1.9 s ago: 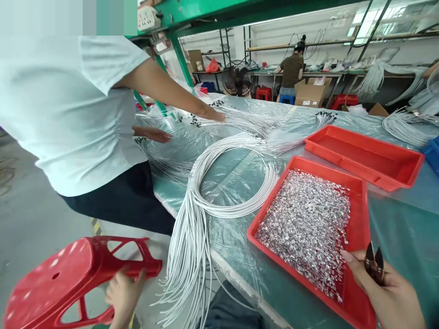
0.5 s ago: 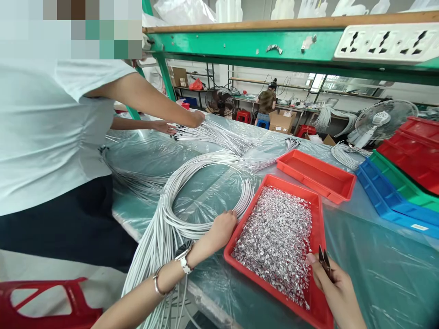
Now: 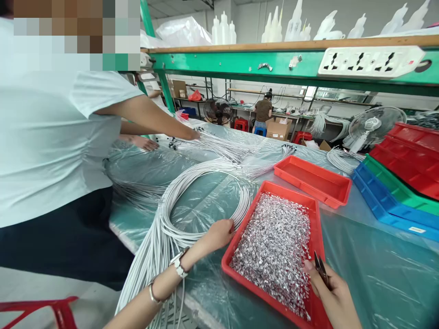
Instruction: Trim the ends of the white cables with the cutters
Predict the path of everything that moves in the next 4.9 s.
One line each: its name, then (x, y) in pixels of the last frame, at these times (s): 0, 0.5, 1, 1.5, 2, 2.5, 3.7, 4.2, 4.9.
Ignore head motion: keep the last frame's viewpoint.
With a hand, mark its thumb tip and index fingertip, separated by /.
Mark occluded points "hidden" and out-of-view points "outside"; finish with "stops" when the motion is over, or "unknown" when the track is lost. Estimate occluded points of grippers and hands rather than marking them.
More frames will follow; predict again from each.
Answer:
small metal cutters: (321, 271) (321, 270) (322, 272) (330, 276) (331, 286) (331, 285) (311, 278) (310, 276) (307, 275)
pair of white cables: (232, 227) (248, 208) (252, 221) (243, 247) (243, 253) (246, 253) stops
left hand: (238, 231)/(234, 229) (259, 206)/(257, 211) (269, 208)/(271, 218) (285, 257)/(282, 276) (296, 277)/(287, 284) (294, 274)/(295, 281) (285, 277)/(287, 284) (288, 276)/(290, 280) (292, 275)/(297, 274)
right hand: (304, 264)/(304, 273) (305, 262)/(307, 276) (306, 261)/(312, 280) (305, 264)/(302, 266) (303, 273)/(303, 277) (302, 274)/(300, 270) (311, 275)/(296, 280) (309, 273)/(296, 283) (305, 278)/(297, 282)

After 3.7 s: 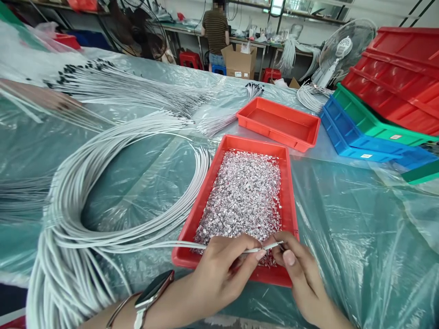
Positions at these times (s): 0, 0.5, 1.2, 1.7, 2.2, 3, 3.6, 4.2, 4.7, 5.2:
small metal cutters: (283, 248) (282, 246) (278, 245) (274, 245) (269, 246) (301, 245) (302, 245) (299, 240) (298, 244) (295, 242)
left hand: (253, 254)/(256, 261) (256, 255)/(259, 259) (260, 257)/(266, 252) (255, 258)/(260, 257) (249, 253)/(254, 257) (257, 257)/(260, 267) (256, 257)/(262, 263) (262, 259)/(263, 257) (259, 257)/(253, 274) (262, 252)/(252, 275)
right hand: (283, 248)/(266, 252) (281, 246)/(266, 256) (276, 252)/(267, 254) (273, 247)/(278, 265) (267, 247)/(264, 266) (273, 250)/(271, 255) (275, 250)/(272, 257) (276, 247)/(275, 258) (273, 251)/(274, 265) (269, 250)/(270, 263)

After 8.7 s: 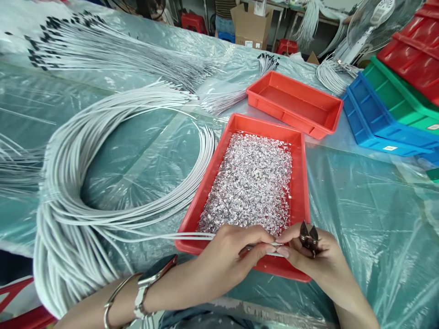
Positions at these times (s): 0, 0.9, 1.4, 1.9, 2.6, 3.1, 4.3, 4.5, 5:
small metal cutters: (309, 239) (302, 257) (283, 240) (276, 242) (273, 239) (274, 240) (303, 236) stops
pair of white cables: (203, 236) (198, 238) (195, 240) (193, 242) (197, 249) (196, 245) stops
left hand: (267, 245)/(275, 255) (262, 242)/(273, 242) (259, 241)/(269, 237) (259, 240)/(267, 236) (258, 258)/(265, 237) (254, 247)/(261, 235) (260, 254)/(269, 242) stops
right hand: (276, 246)/(277, 250) (278, 251)/(278, 260) (285, 235)/(273, 248) (275, 242)/(261, 239) (275, 242)/(259, 235) (273, 243)/(264, 257) (275, 249)/(282, 251) stops

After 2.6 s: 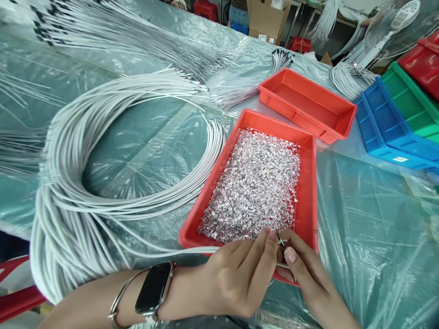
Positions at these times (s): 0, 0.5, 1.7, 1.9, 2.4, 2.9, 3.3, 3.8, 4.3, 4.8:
small metal cutters: (282, 245) (283, 246) (315, 245) (315, 245) (312, 243) (316, 244) (313, 242) (313, 241) (318, 243) (318, 245)
left hand: (270, 265)/(275, 242) (264, 252)/(271, 240) (269, 259)/(278, 248) (270, 261)/(279, 248) (271, 259)/(279, 248) (270, 257)/(277, 245) (271, 258)/(279, 247) (276, 254)/(284, 253) (272, 255)/(277, 260) (273, 253)/(278, 260)
right hand: (287, 249)/(266, 238) (283, 249)/(271, 261) (286, 256)/(291, 258) (288, 257)/(291, 257) (287, 255)/(291, 258) (286, 249)/(288, 256) (285, 247)/(292, 256) (282, 251)/(287, 261) (288, 252)/(283, 257) (284, 249)/(283, 258)

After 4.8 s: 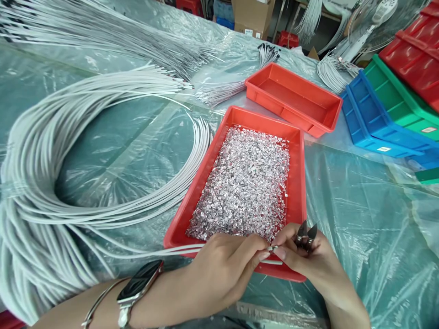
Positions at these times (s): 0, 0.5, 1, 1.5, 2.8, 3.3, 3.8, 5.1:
small metal cutters: (305, 238) (304, 240) (303, 245) (316, 230) hidden hidden hidden (299, 245)
red plastic stool: (10, 320) (10, 320) hidden hidden outside outside stops
single white cable: hidden hidden hidden hidden hidden hidden (184, 175) (184, 229)
left hand: (259, 250)/(266, 256) (260, 255)/(264, 270) (260, 259)/(262, 269) (263, 270)/(270, 274) outside (137, 228)/(150, 215) (199, 180)/(196, 176) (263, 229)/(261, 242)
right hand: (272, 245)/(272, 253) (273, 248)/(273, 256) (273, 255)/(273, 262) (283, 229)/(280, 236) unknown

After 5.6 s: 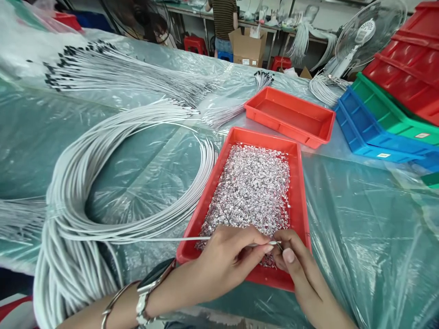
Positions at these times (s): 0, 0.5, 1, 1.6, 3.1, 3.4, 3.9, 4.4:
small metal cutters: (281, 247) (279, 253) (278, 250) (279, 248) (304, 248) (303, 247) stops
single white cable: (200, 239) (199, 248) (205, 253) (193, 249) (203, 251) stops
left hand: (267, 248)/(269, 251) (262, 262)/(269, 252) (268, 271)/(267, 254) (258, 249)/(260, 247) (265, 265)/(270, 262) (265, 255)/(268, 262) (265, 253)/(268, 262) (262, 252)/(264, 268)
right hand: (284, 246)/(266, 249) (280, 250)/(266, 250) (280, 249)/(271, 254) (283, 247)/(271, 253) (278, 256)/(280, 263) (275, 251)/(277, 258) stops

